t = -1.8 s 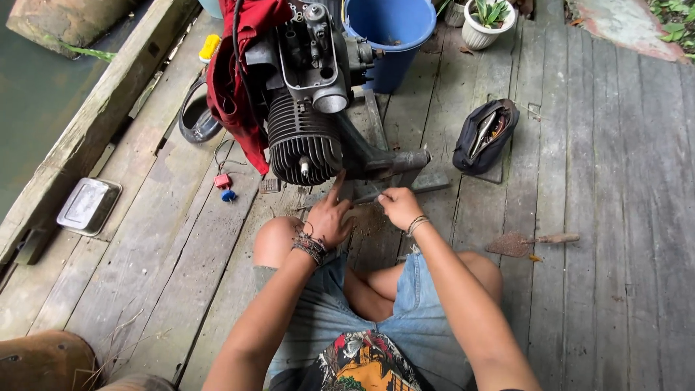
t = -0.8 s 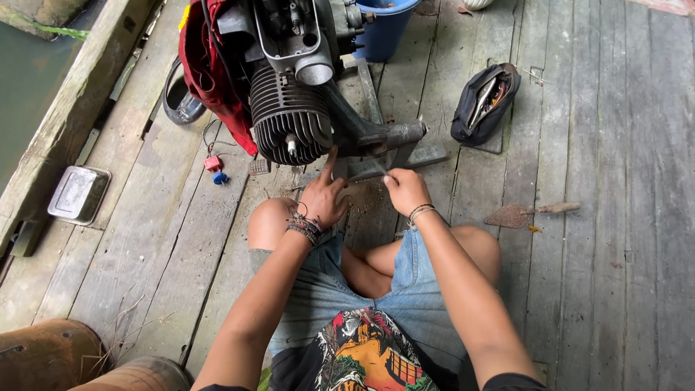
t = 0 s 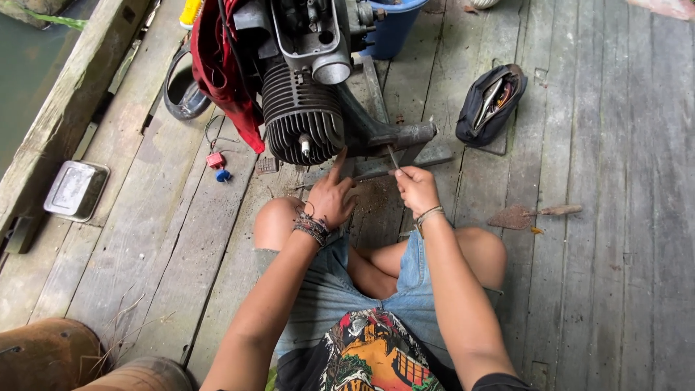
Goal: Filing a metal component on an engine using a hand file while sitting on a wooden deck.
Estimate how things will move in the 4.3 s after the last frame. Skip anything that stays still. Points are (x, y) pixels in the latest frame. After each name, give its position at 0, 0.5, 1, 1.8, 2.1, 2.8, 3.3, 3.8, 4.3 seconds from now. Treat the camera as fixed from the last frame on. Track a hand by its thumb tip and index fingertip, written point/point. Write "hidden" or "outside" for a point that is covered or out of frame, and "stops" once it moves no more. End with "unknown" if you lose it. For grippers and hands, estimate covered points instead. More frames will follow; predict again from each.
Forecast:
thin metal hand file with brown handle: (395, 163) (401, 165) (397, 166) (384, 166) (384, 167) (380, 164) (376, 158) (388, 160) (405, 168)
right hand: (400, 170)/(394, 170) (405, 173)/(397, 174) (401, 175)/(395, 173) (384, 180)/(380, 177) (385, 175)/(380, 172) (380, 171)/(378, 169) (376, 162)/(373, 161) (388, 167)/(384, 166) (411, 180)/(409, 179)

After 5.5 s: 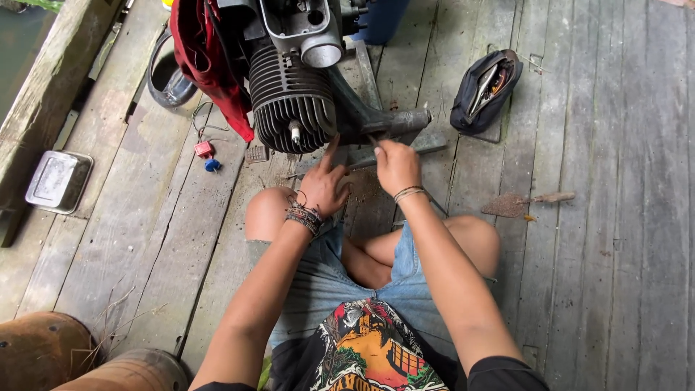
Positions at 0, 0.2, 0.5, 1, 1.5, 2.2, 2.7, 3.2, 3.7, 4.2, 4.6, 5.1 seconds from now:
thin metal hand file with brown handle: (376, 143) (370, 143) (372, 142) (372, 143) (381, 172) (374, 188) (382, 186) (368, 167) (375, 163) (374, 165) (370, 165) (369, 170)
left hand: (349, 183)/(344, 173) (348, 185)/(345, 176) (347, 185)/(345, 175) (346, 183)/(344, 175) (356, 184)/(351, 173) (372, 180)/(370, 183) (366, 165)/(355, 162) (345, 182)/(346, 151) (344, 187)/(345, 156) stops
right hand: (377, 150)/(379, 148) (371, 150)/(369, 147) (374, 149)/(373, 148) (373, 149)/(372, 146) (385, 188)/(382, 186) (382, 220)/(389, 201) (391, 217)/(395, 207) (380, 189)/(378, 179) (387, 173)/(383, 164) (384, 175)/(379, 167) (379, 182)/(379, 179) (368, 189)/(372, 192)

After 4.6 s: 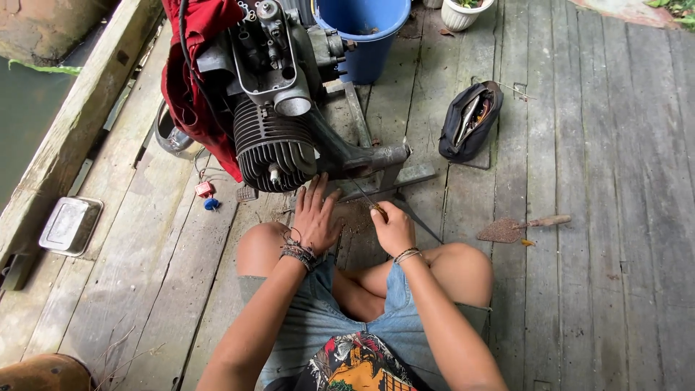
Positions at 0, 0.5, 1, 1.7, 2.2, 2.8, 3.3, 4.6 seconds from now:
thin metal hand file with brown handle: (365, 197) (364, 201) (359, 179) (371, 199) (366, 184) (359, 191) (368, 196) (364, 196)
left hand: (341, 219)/(339, 191) (341, 221)/(339, 193) (341, 218)/(341, 190) (338, 220)/(338, 195) (338, 220)/(336, 196) (340, 221)/(337, 198) (339, 221)/(337, 203) (338, 222)/(334, 204)
right hand: (374, 213)/(375, 209) (364, 220)/(368, 223) (360, 189)/(366, 185) (375, 210)/(376, 209) (367, 192)/(370, 186) (360, 203)/(362, 199) (367, 207)/(369, 209) (362, 210)/(366, 220)

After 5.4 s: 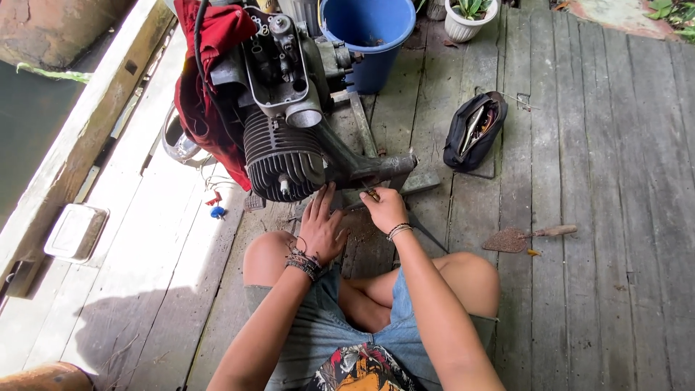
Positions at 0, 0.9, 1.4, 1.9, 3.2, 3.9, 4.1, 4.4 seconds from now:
thin metal hand file with brown handle: (366, 188) (368, 206) (358, 191) (360, 195) (364, 205) stops
right hand: (364, 197)/(368, 205) (368, 222)/(374, 231) (355, 198)/(360, 205) (358, 208)/(358, 212) (367, 223)/(364, 223) (361, 214)/(361, 219) (360, 218)/(360, 218) (363, 223)/(364, 225)

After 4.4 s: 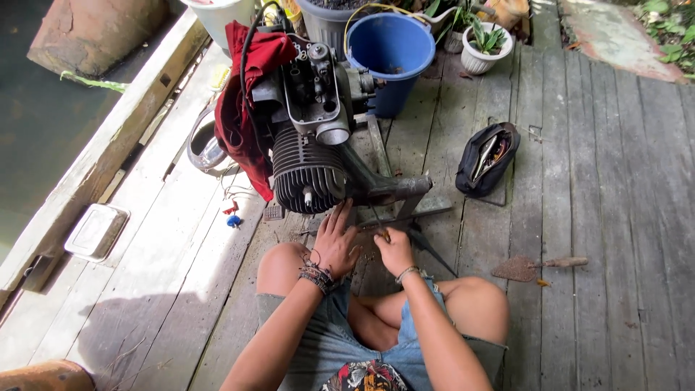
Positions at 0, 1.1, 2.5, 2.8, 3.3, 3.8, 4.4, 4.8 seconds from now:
thin metal hand file with brown handle: (378, 222) (375, 220) (378, 226) (384, 218) (369, 209) (375, 221) (371, 205) (373, 218)
right hand: (376, 238)/(376, 240) (375, 237)/(375, 239) (376, 248)/(375, 247) (382, 236)/(381, 235) (364, 215)/(366, 222) (371, 238)/(371, 243) (368, 212)/(370, 217) (370, 231)/(371, 237)

